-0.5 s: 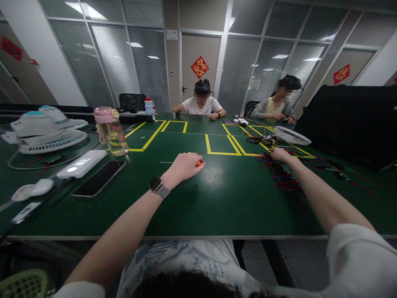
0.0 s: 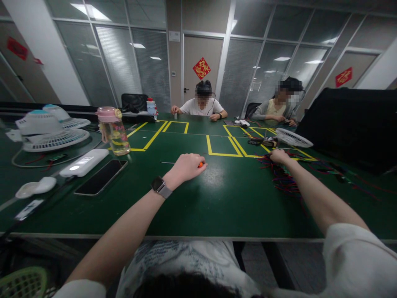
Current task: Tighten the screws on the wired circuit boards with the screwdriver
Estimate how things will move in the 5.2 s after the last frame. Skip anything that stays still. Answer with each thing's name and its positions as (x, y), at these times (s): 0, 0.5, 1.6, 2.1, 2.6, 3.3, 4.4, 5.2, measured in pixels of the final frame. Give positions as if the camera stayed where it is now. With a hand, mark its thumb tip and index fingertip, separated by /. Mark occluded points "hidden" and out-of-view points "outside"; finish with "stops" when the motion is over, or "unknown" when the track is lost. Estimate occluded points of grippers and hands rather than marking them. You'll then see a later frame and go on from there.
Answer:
orange and black screwdriver: (190, 164) (191, 164) (196, 157) (194, 159) (200, 163) (202, 164) (203, 165) (205, 166)
small green circuit board with wires: hidden hidden (211, 167) (200, 187) stops
left hand: (207, 164)/(203, 166) (207, 165)/(203, 166) (209, 154)/(208, 154) (193, 134)/(196, 140) (206, 143)/(207, 149) (208, 147)/(208, 153) (209, 147)/(216, 148) (213, 151)/(216, 147)

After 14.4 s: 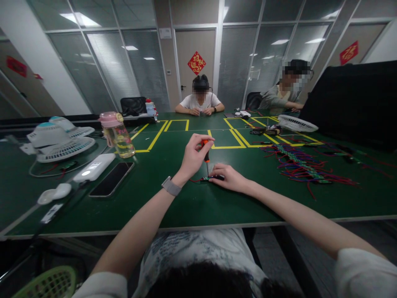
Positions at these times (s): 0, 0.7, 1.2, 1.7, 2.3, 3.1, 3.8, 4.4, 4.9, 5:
left hand: (211, 142)/(215, 140) (209, 140)/(215, 135) (209, 141)/(213, 134) (211, 143)/(214, 136) (210, 141)/(212, 138) (211, 143)/(212, 137) stops

